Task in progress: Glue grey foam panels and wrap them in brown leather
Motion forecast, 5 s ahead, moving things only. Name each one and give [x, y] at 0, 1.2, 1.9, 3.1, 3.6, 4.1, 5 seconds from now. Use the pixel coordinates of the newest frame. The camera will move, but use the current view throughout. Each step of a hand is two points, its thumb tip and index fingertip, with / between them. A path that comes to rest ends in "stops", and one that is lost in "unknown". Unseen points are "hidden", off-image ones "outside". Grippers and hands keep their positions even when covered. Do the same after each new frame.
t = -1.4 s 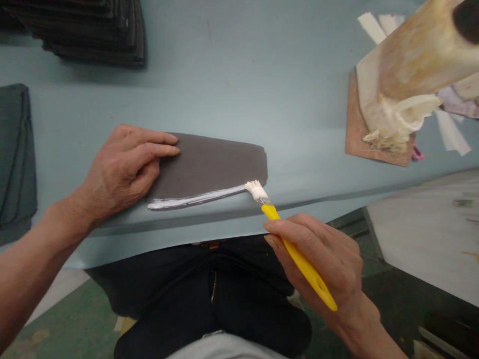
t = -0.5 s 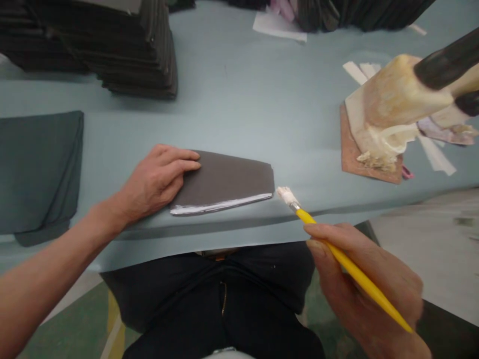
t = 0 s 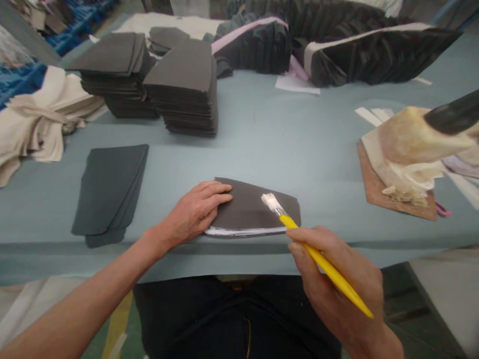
yellow-handled glue brush: [311, 251] [258, 150] [233, 141] [229, 134] [242, 136] [258, 135] [287, 144]
right hand: [297, 242]/[288, 240] [254, 132]/[252, 154] [215, 129]/[227, 150] [212, 129]/[223, 150] [225, 133]/[237, 153] [240, 137]/[251, 155] [266, 145]/[278, 163]

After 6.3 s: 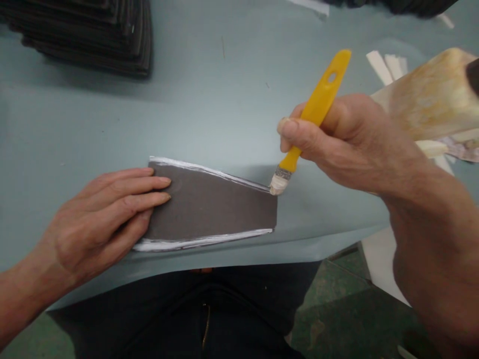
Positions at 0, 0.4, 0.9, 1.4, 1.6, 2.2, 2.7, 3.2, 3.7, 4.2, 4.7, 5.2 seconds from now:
yellow-handled glue brush: [309, 124] [267, 110] [197, 81] [152, 63] [124, 30] [345, 235] [387, 276] [368, 310] outside hidden hidden hidden
left hand: [145, 212]/[169, 202] [146, 214]/[169, 204] [148, 216]/[169, 204] [147, 217]/[170, 204] [147, 215]/[170, 204] [141, 216]/[167, 204] [148, 210]/[168, 200] [160, 240]/[166, 225] outside outside/[234, 346] [230, 355]/[221, 334] [207, 354]/[201, 351]
right hand: [270, 130]/[290, 161] [230, 121]/[251, 152] [151, 90]/[196, 136] [104, 64]/[153, 118] unknown

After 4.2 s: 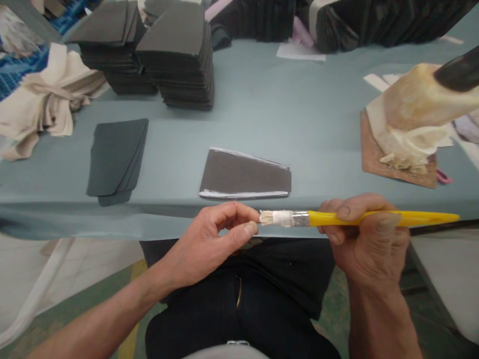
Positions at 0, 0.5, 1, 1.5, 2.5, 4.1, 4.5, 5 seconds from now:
yellow-handled glue brush: [355, 218] [349, 234] [331, 259] [331, 263] hidden [318, 255] [306, 238] [292, 233]
left hand: [259, 225]/[259, 230] [257, 225]/[251, 230] [243, 233]/[239, 239] [243, 246]/[237, 258] [245, 240]/[240, 243] [226, 242]/[222, 254] [226, 240]/[231, 248] [251, 241]/[235, 252]
right hand: [392, 211]/[341, 221] [360, 241]/[330, 237] [319, 276]/[302, 265] [392, 280]/[343, 277] unknown

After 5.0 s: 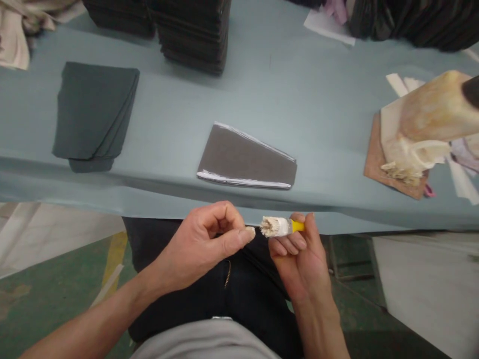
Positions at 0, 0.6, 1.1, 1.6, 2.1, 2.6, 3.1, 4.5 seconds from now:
left hand: [254, 232]/[234, 241] [250, 228]/[248, 235] [248, 222]/[254, 229] [245, 220]/[249, 231] [242, 222]/[249, 225] [243, 222]/[248, 229] [237, 219]/[243, 230] [261, 232]/[251, 247]

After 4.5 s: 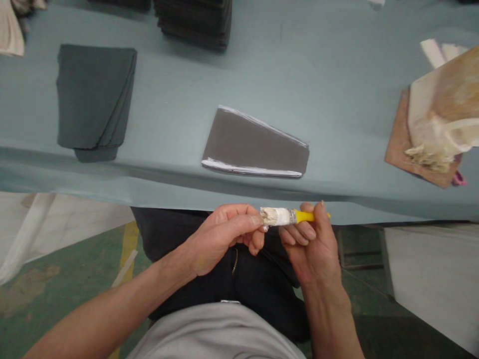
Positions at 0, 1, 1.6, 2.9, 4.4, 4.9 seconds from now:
left hand: [271, 221]/[260, 236] [276, 230]/[265, 237] [273, 228]/[263, 238] [271, 226]/[262, 233] [267, 226]/[262, 227] [264, 226]/[262, 228]
right hand: [322, 200]/[305, 211] [324, 196]/[308, 211] [317, 196]/[305, 211] [324, 198]/[311, 211] [323, 190]/[309, 210] [316, 191]/[304, 210]

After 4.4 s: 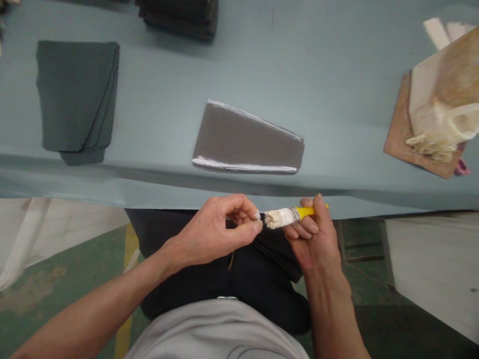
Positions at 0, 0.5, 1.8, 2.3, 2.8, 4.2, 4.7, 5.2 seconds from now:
yellow-handled glue brush: [297, 213] [292, 213] [299, 211] [291, 213] [288, 212] [283, 211] [302, 212] [288, 210]
left hand: [259, 225]/[255, 226] [257, 225]/[255, 227] [249, 221]/[247, 227] [250, 219]/[252, 224] [247, 216]/[251, 224] [242, 210]/[247, 218] [223, 198]/[227, 205] [249, 213]/[252, 221]
right hand: [317, 186]/[305, 207] [310, 188]/[299, 206] [317, 184]/[307, 204] [308, 189]/[296, 205] [303, 187]/[294, 204] [296, 185]/[288, 204] [315, 185]/[304, 208] [307, 187]/[295, 204]

